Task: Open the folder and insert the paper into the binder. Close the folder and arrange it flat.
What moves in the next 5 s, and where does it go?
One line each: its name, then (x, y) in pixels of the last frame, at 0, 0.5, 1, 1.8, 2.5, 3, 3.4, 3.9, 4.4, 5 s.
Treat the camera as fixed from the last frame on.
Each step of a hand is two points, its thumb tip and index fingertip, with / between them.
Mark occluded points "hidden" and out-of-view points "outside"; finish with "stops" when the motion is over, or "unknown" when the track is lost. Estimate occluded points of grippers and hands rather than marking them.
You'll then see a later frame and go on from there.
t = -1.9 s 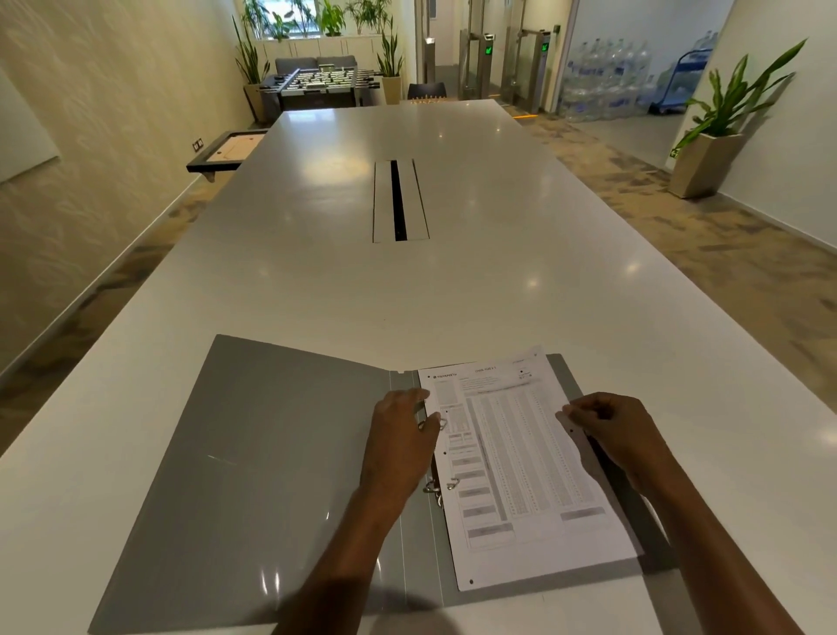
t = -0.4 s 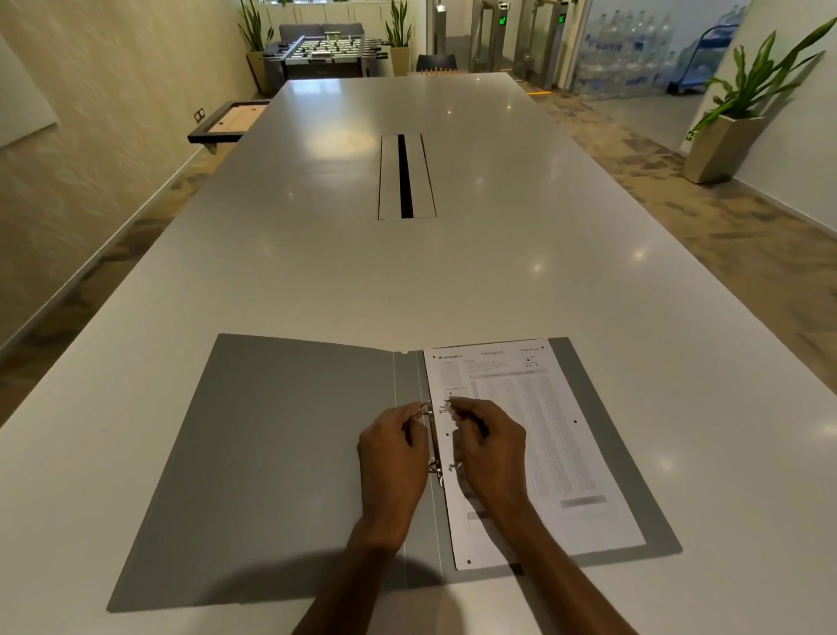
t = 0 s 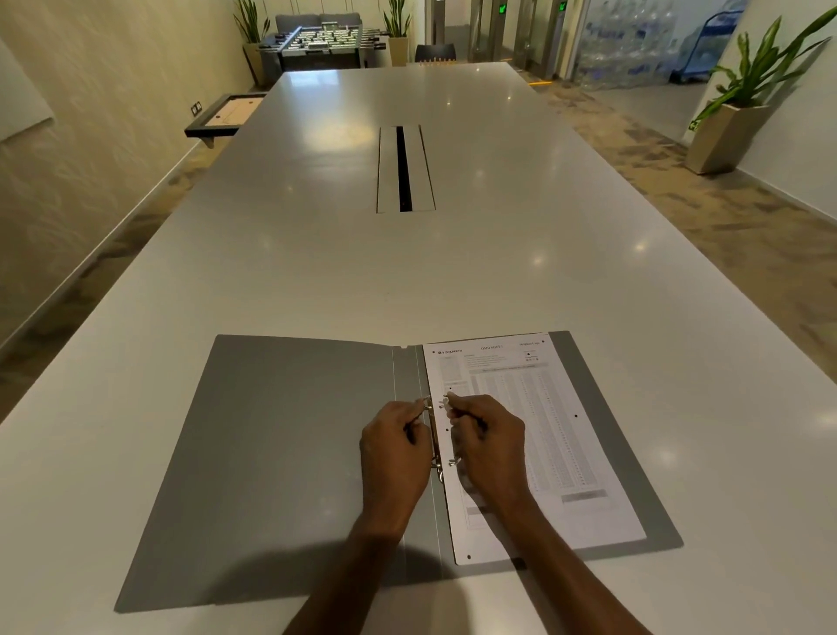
grey ring binder folder: (392, 465) (394, 464) (386, 463) (387, 508) (398, 526) stops
printed paper sheet: (526, 440) (526, 440) (526, 440) (522, 447) (431, 421) (379, 472) (383, 478) (381, 477) (372, 475) (342, 493)
printed paper sheet: hidden hidden hidden hidden (558, 486) (558, 486) (558, 486) (549, 498) (504, 480) (394, 497)
left hand: (418, 415)/(424, 412) (424, 411)/(430, 403) (444, 398)/(445, 397) (440, 416)/(442, 426) (352, 391)/(388, 421) (327, 450)/(333, 457) (318, 466)/(325, 455) (319, 472)/(326, 454) (311, 465)/(323, 452) (327, 446)/(331, 461)
right hand: (464, 410)/(449, 400) (462, 414)/(446, 397) (500, 426)/(499, 403) (632, 512)/(631, 492) (389, 554)/(399, 533) (453, 506)/(461, 474) (577, 522)/(643, 492) (636, 515)/(634, 508) (485, 512)/(480, 511) (316, 610)/(331, 614)

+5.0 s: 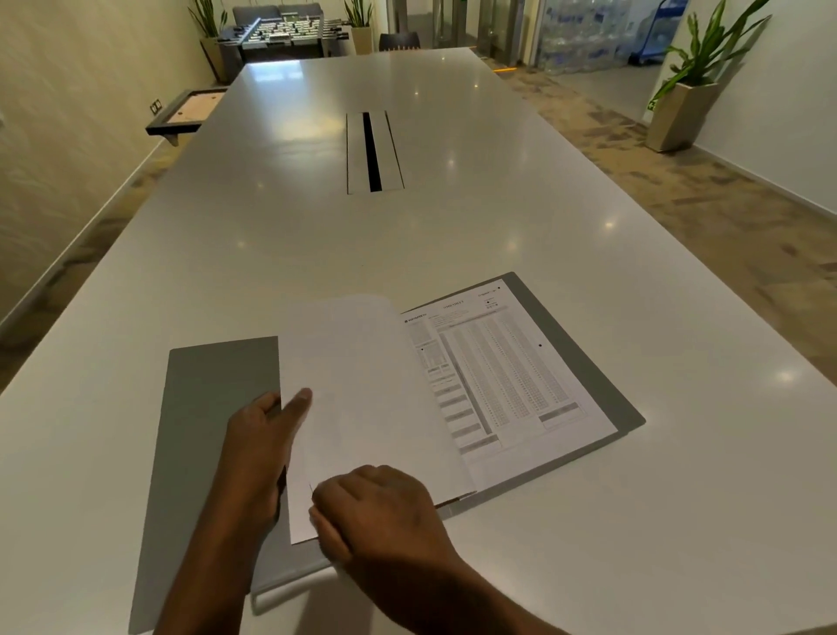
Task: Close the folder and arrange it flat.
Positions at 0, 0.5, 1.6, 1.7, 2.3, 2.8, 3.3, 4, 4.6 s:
printed paper sheet: (329, 438) (304, 453) (303, 453) (303, 453) (306, 457) (294, 463) hidden hidden hidden
printed paper sheet: (370, 408) (377, 409) (376, 413) (376, 413) (375, 412) (328, 424) hidden hidden hidden
printed paper sheet: (500, 377) (500, 377) (496, 374) (495, 379) (488, 374) (378, 369) (352, 403) (363, 413) (370, 418)
left hand: (311, 387)/(316, 399) (315, 407)/(311, 395) (314, 408)/(310, 396) (313, 409)/(310, 396) (314, 409)/(308, 397) (303, 405)/(310, 397) (288, 387)/(303, 398) (314, 403)/(313, 399) (310, 404)/(313, 400)
right hand: (310, 515)/(324, 520) (509, 418)/(543, 384) (591, 401)/(586, 398) (578, 400)/(583, 392) (583, 392)/(581, 388) (381, 442)/(378, 441) (297, 501)/(305, 494) (522, 421)/(569, 382) (534, 438)/(587, 416)

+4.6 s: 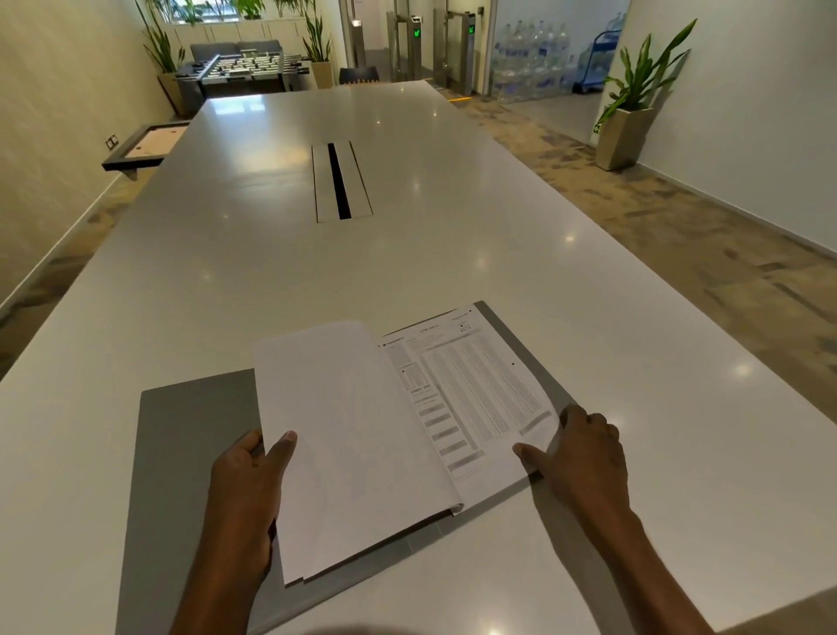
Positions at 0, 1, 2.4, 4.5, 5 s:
grey ring binder folder: (360, 471) (360, 471) (360, 471) (349, 429) (417, 402)
printed paper sheet: hidden hidden (476, 393) (427, 421) hidden
printed paper sheet: (356, 443) (314, 442) hidden hidden hidden
printed paper sheet: (471, 401) (365, 379) hidden hidden hidden
left hand: (292, 434)/(295, 430) (284, 422)/(294, 427) (409, 369)/(418, 363) (280, 347)/(306, 327) (392, 392)/(378, 357)
right hand: (515, 448)/(563, 423) (367, 450)/(362, 436) (481, 319)/(462, 334) (512, 382)/(504, 367) (528, 298)/(509, 273)

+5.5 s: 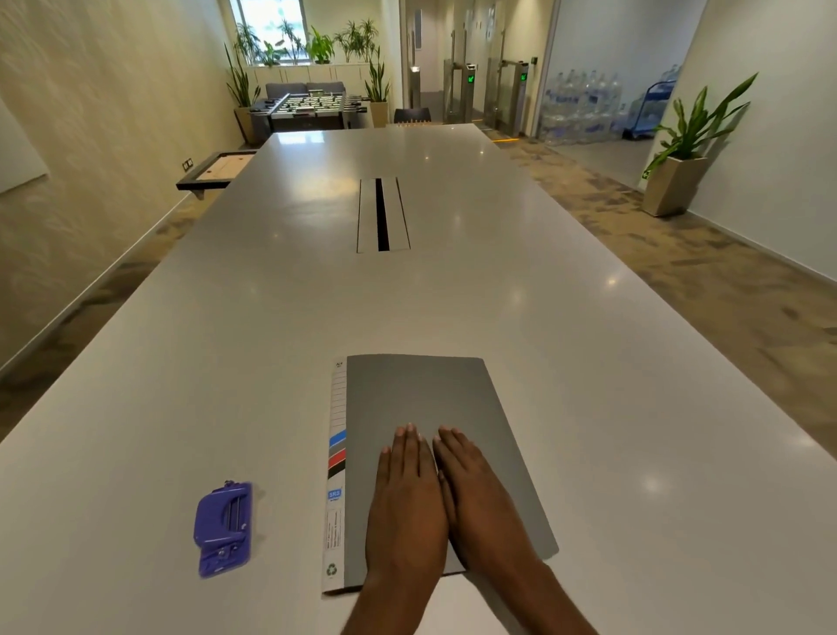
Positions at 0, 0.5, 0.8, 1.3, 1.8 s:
grey ring binder folder: (432, 465) (433, 465) (418, 441) (403, 394) (402, 385)
left hand: (451, 561)/(423, 480) (473, 533)/(422, 438) (424, 480)/(398, 421) (402, 412)/(392, 370) (401, 404)/(392, 363)
right hand: (438, 468)/(436, 431) (429, 493)/(435, 464) (420, 505)/(428, 444) (414, 420)/(417, 381) (410, 404)/(414, 365)

